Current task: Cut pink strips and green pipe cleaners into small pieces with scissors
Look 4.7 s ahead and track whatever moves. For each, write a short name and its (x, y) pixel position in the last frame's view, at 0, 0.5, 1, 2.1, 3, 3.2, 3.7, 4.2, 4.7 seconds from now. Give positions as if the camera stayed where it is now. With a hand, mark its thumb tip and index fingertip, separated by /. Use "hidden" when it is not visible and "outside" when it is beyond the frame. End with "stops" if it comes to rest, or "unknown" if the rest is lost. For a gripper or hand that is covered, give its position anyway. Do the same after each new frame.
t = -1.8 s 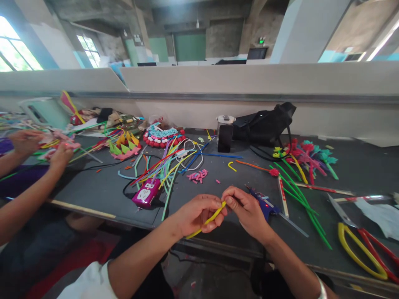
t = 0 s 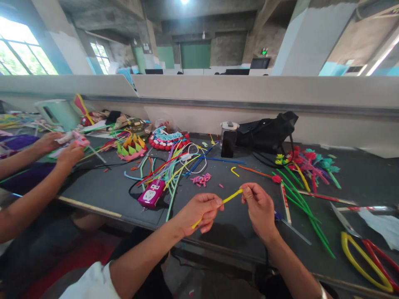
yellow pipe cleaner: (222, 203) (210, 212) (197, 213) (208, 209) (177, 209) stops
light blue pipe cleaner: hidden hidden hidden (210, 165) (204, 182) (200, 198) (209, 221) (210, 212) (206, 204)
left hand: (222, 199)/(221, 208) (173, 190)/(172, 197) (170, 163)/(172, 164) (209, 178)/(206, 181) (207, 175)/(209, 176) (212, 180)/(211, 182) (227, 199)/(230, 203) (224, 191)/(227, 191) (214, 184)/(217, 183)
right hand: (245, 186)/(241, 189) (232, 191)/(229, 196) (220, 202)/(217, 201) (226, 202)/(223, 198) (208, 225)/(211, 234) (214, 220)/(211, 224) (238, 200)/(231, 197) (225, 208)/(220, 213) (218, 210)/(217, 221)

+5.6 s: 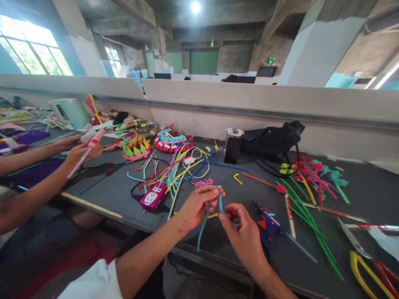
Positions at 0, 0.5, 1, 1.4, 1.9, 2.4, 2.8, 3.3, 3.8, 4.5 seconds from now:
light blue pipe cleaner: (208, 212) (209, 217) (207, 221) (208, 227) (208, 230) (210, 220) (224, 206) (232, 207) (231, 209) (208, 228)
left hand: (220, 191)/(223, 193) (223, 197)/(226, 194) (228, 204)/(228, 205) (231, 211)/(228, 213) (233, 213)/(229, 218) (227, 202)/(226, 202) (227, 204)/(225, 208) (231, 210)/(233, 214) (232, 212)/(228, 215) (234, 213)/(231, 217)
right hand: (222, 216)/(225, 213) (223, 217)/(219, 219) (231, 209)/(231, 204) (233, 210)/(229, 209) (234, 211)/(233, 217) (226, 213)/(222, 208) (233, 211)/(228, 213) (238, 208)/(234, 213) (238, 208)/(234, 207) (241, 208)/(236, 209)

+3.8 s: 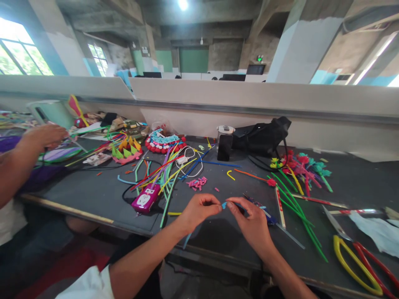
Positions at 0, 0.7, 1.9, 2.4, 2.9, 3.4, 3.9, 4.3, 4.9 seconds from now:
light blue pipe cleaner: (223, 205) (201, 226) (225, 206) (222, 208) (221, 206) (222, 206) (226, 212) (222, 206) (223, 209)
left hand: (224, 208)/(221, 211) (225, 209)/(223, 213) (223, 208)/(225, 210) (217, 211)/(218, 215) (217, 206)/(220, 209) (219, 205)/(220, 209) (222, 216)/(224, 220) (220, 206)/(221, 207) (221, 209)/(220, 214)
right hand: (230, 203)/(226, 203) (233, 204)/(228, 204) (228, 204)/(224, 208) (227, 212)/(222, 214) (221, 214)/(219, 223) (224, 209)/(223, 220) (230, 206)/(228, 214) (223, 212)/(223, 222) (223, 215)/(223, 224)

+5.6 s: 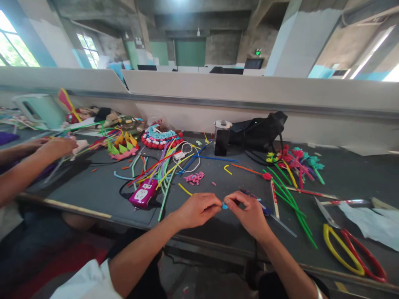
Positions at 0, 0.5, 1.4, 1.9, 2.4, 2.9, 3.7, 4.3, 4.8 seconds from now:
light blue pipe cleaner: (224, 206) (219, 199) (220, 208) (221, 201) (180, 203) (193, 229) (221, 205) (178, 209) (197, 224)
left hand: (219, 208)/(222, 211) (216, 199)/(217, 202) (216, 209)/(215, 212) (217, 201)/(220, 202) (218, 207)/(221, 208) (218, 213)/(215, 212) (218, 205)/(217, 209) (216, 205)/(225, 202) (221, 207)/(218, 210)
right hand: (225, 200)/(225, 206) (219, 201)/(220, 211) (218, 204)/(225, 212) (226, 196)/(224, 206) (223, 204)/(225, 213) (221, 211)/(221, 217) (222, 206)/(224, 214) (226, 203)/(228, 212) (225, 209)/(224, 215)

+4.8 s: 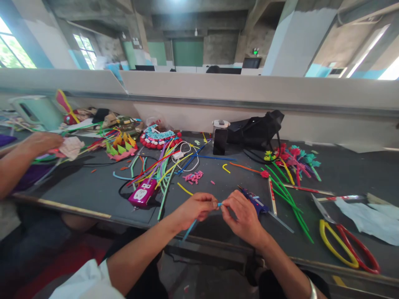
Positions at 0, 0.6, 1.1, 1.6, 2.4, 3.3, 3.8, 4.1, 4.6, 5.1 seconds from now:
light blue pipe cleaner: (195, 222) (219, 202) (191, 225) (218, 201) (220, 199) (222, 205) (196, 219) stops
left hand: (218, 205)/(216, 208) (215, 206)/(219, 205) (215, 212)/(212, 214) (214, 204)/(220, 199) (219, 201)/(219, 201) (221, 207)/(221, 208) (221, 203)/(219, 204) stops

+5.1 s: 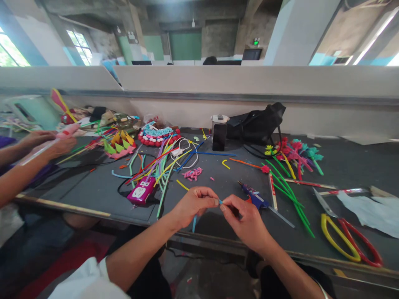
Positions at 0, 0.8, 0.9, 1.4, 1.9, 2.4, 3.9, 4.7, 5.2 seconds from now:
light blue pipe cleaner: (195, 218) (195, 218) (194, 218) (204, 199) (204, 198) (203, 218) outside outside outside
left hand: (221, 202)/(217, 202) (218, 200)/(217, 202) (219, 200)/(216, 201) (220, 204)/(219, 201) (221, 201)/(218, 199) (220, 199)/(217, 199) outside outside outside
right hand: (224, 207)/(223, 214) (221, 205)/(221, 211) (222, 204)/(221, 210) (223, 202)/(223, 211) (224, 200)/(224, 209) (222, 202)/(223, 210) outside outside outside

